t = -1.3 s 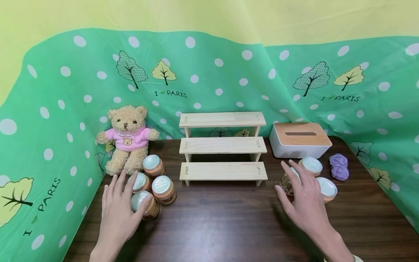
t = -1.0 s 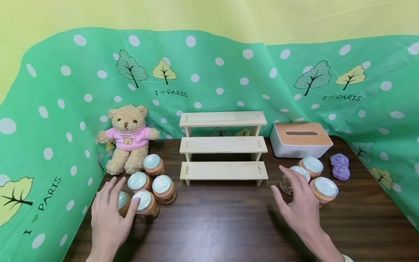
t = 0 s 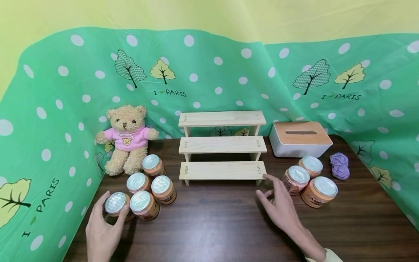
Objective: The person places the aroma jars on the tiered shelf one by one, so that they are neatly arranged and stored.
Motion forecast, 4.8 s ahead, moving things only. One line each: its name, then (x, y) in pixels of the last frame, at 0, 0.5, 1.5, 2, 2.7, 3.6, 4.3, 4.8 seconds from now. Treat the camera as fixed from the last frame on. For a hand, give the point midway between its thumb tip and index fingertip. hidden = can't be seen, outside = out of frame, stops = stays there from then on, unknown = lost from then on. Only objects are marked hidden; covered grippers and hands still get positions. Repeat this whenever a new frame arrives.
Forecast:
orange aroma jar with silver lid: (120, 207) (119, 207) (120, 208) (113, 204) (113, 197) (165, 192) (191, 190) (209, 184)
left hand: (121, 200) (122, 203) (122, 203) (114, 199) (113, 193) (170, 186) (198, 185) (216, 178)

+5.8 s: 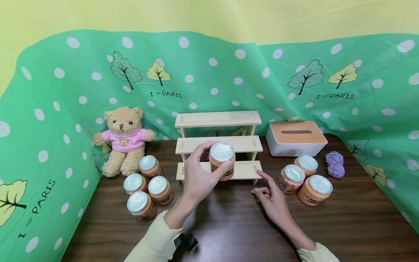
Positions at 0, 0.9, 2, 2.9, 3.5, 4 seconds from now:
orange aroma jar with silver lid: (222, 160) (235, 135) (239, 114) (242, 109) (244, 106) (244, 107)
left hand: (232, 153) (245, 126) (248, 104) (248, 101) stops

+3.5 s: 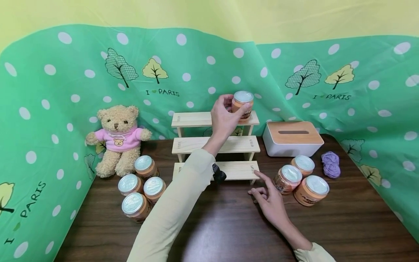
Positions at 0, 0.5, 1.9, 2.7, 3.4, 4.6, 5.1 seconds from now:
left hand: (248, 99) (248, 101) (240, 145) (220, 177) (214, 203) (175, 211) (147, 204)

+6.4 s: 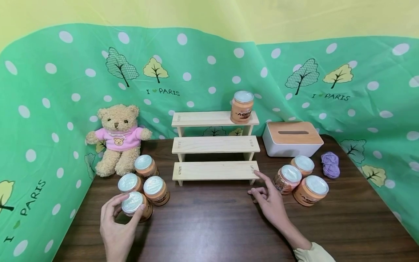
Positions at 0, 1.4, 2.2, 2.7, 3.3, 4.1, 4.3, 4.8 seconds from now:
orange-pink aroma jar with silver lid: (137, 207) (137, 207) (135, 211) (136, 213) (138, 212) (154, 202) (165, 197) (179, 186)
left hand: (141, 202) (144, 206) (141, 209) (143, 211) (145, 210) (161, 200) (172, 197) (187, 184)

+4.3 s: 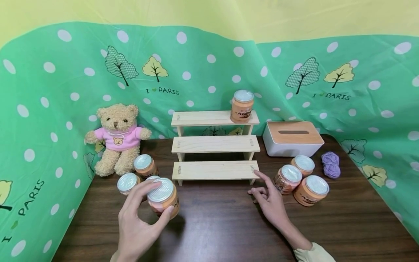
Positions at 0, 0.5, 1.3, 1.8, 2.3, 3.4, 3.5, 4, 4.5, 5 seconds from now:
orange-pink aroma jar with silver lid: (164, 197) (178, 186) (190, 162) (195, 151) (200, 143) (210, 121) (210, 119) (212, 114) (211, 113) (213, 108)
left hand: (171, 197) (186, 184) (200, 159) (205, 145) (211, 137) (219, 114) (218, 112) (221, 107) (219, 107) (221, 102)

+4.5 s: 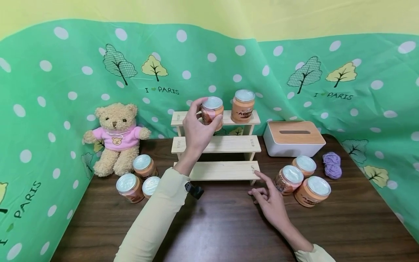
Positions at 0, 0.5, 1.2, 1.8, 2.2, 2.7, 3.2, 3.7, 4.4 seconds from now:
left hand: (220, 106) (221, 102) (220, 97) (216, 100) (215, 104) (217, 115) (215, 135) (208, 157) (200, 179)

